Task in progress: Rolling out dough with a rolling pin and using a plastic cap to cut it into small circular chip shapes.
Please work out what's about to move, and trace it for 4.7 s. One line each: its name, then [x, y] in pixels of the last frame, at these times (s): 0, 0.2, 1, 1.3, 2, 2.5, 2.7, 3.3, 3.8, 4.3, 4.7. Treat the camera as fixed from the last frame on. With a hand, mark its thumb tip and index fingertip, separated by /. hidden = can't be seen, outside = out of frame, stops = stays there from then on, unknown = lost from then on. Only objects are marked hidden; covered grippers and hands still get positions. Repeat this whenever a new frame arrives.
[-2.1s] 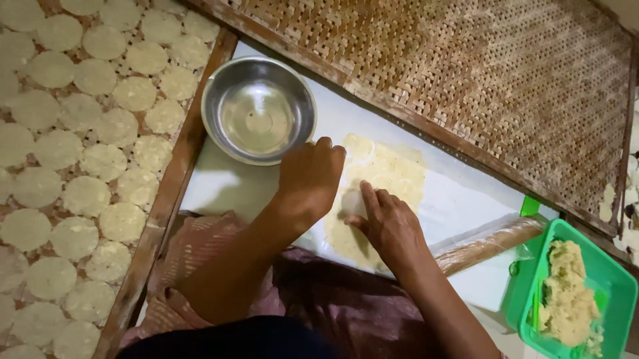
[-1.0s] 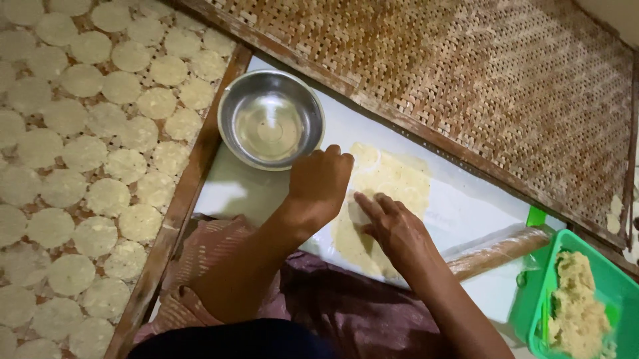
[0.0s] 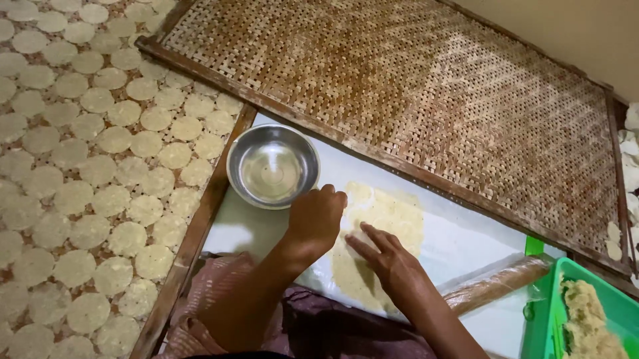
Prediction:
translucent white plastic cap: [356, 244] [358, 246] [356, 239] [398, 231] [384, 247] [382, 245] [381, 246] [378, 246] [378, 245] [378, 242] [382, 246]
left hand: [337, 206]/[337, 207] [337, 207]/[338, 206] [333, 206]/[336, 206] [335, 207]/[336, 207] [332, 208]/[332, 209] [331, 209]/[333, 208] [329, 213]/[332, 210] [330, 213]/[332, 211] [325, 218]/[331, 215] stops
right hand: [385, 266]/[348, 237] [368, 258]/[351, 226] [349, 254]/[359, 220] [395, 244]/[400, 210] [388, 265]/[384, 229] [383, 263]/[382, 229] [380, 261]/[390, 230] [380, 262]/[381, 228] [377, 260]/[381, 227] [378, 259]/[382, 226] [381, 262]/[386, 224]

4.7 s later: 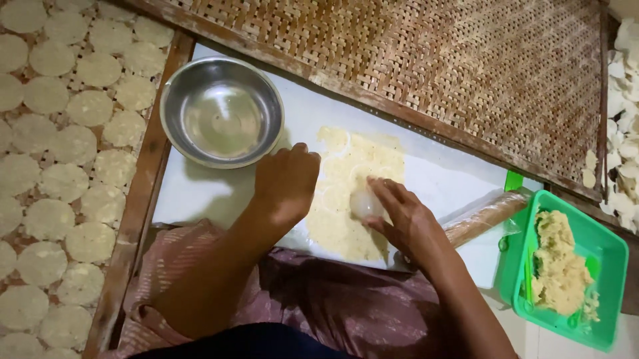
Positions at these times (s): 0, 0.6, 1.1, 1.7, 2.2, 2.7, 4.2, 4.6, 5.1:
translucent white plastic cap: [365, 203] [375, 194] [419, 202] [335, 224] [324, 225] [325, 224] [325, 225] [325, 223] [391, 223]
left hand: [299, 174]/[305, 174] [300, 173]/[303, 174] [311, 174]/[312, 177] [325, 174]/[311, 173] [332, 178]/[312, 175] [328, 178]/[312, 175] [321, 180]/[311, 177] [321, 180]/[312, 178] [303, 178]/[308, 179]
right hand: [364, 221]/[369, 178] [375, 211]/[375, 180] [416, 221]/[421, 184] [340, 245]/[331, 208] [330, 243]/[328, 202] [325, 245]/[330, 201] [320, 246]/[328, 205] [317, 240]/[333, 202] [390, 240]/[397, 200]

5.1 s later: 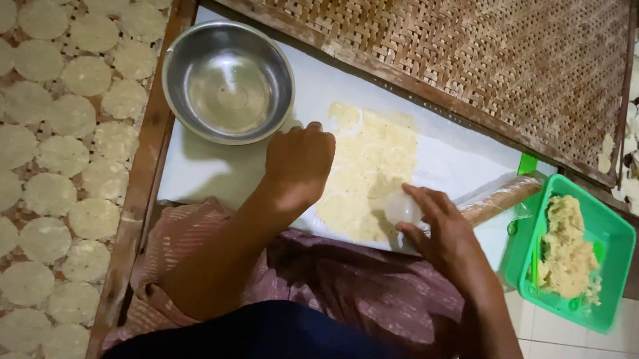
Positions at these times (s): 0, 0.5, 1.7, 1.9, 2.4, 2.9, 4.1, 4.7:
translucent white plastic cap: [401, 208] [365, 215] [360, 214] [361, 212] [367, 215] [362, 212] [407, 202] [400, 200]
left hand: [311, 159]/[317, 160] [327, 161]/[321, 162] [314, 158]/[317, 164] stops
right hand: [399, 225]/[408, 185] [367, 236]/[364, 194] [357, 232]/[367, 191] [354, 228]/[370, 191] [386, 236]/[352, 201] [356, 225]/[370, 193] [411, 222]/[405, 182] [410, 223]/[395, 181]

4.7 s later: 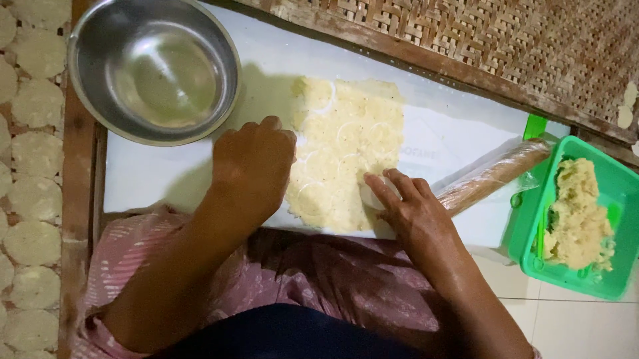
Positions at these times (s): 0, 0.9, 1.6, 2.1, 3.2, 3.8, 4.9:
translucent white plastic cap: [376, 194] [366, 195] [370, 204] [372, 202] [440, 162] [354, 114] [328, 112]
left hand: [278, 161]/[282, 159] [277, 158]/[279, 163] [272, 165]/[279, 166] [275, 159]/[277, 162] [280, 143]/[269, 140] [256, 148]/[249, 146] [252, 159]/[255, 153]
right hand: [390, 219]/[370, 174] [367, 211]/[378, 171] [363, 220]/[382, 166] [375, 219]/[361, 182] [437, 179]/[441, 141] [365, 139]/[355, 97] [340, 136]/[332, 90]

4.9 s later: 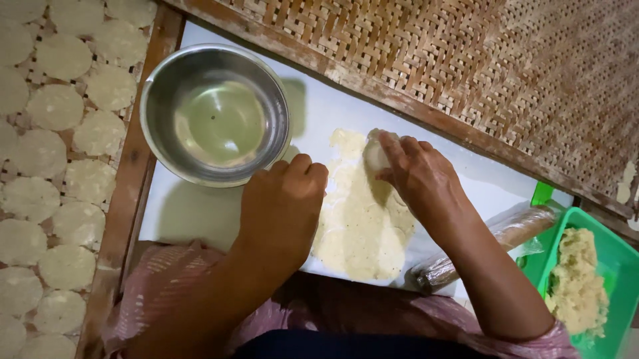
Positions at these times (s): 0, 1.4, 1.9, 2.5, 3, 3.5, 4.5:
translucent white plastic cap: [378, 156] [468, 195] stops
wad of pale dough trimmings: hidden hidden hidden [344, 168] [333, 154] [333, 191] hidden
left hand: [306, 194]/[311, 190] [308, 199]/[315, 194] [300, 197]/[307, 187] [306, 188]/[313, 183] [302, 192]/[312, 177] stops
right hand: [380, 175]/[378, 132] [468, 214]/[469, 175] [380, 153]/[367, 133] [353, 164]/[351, 155] [343, 161]/[334, 144] [329, 204]/[328, 184] [325, 223]/[318, 206]

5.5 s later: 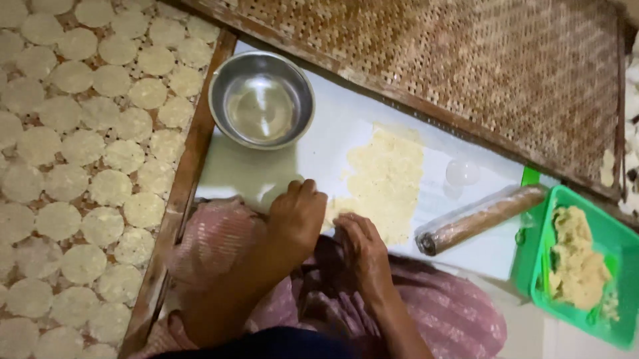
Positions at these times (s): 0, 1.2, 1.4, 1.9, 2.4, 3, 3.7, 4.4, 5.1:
wad of pale dough trimmings: [337, 212] [338, 217] [340, 218] [331, 233] [375, 253] [364, 246] [374, 257] [410, 254] [381, 245]
left hand: [320, 213]/[320, 207] [328, 225]/[331, 213] [327, 230]/[331, 216] [322, 236]/[322, 227] [334, 259]/[341, 244] [340, 258]/[345, 239] [342, 257]/[347, 245] [378, 269]/[383, 244] [366, 261]/[370, 243]
right hand: [341, 237]/[338, 220] [354, 197]/[349, 187] [359, 208]/[351, 202] [331, 242]/[339, 225] [376, 266]/[386, 251] [367, 257]/[366, 237] [371, 267]/[377, 254] [411, 269]/[428, 250] [383, 256]/[389, 229]

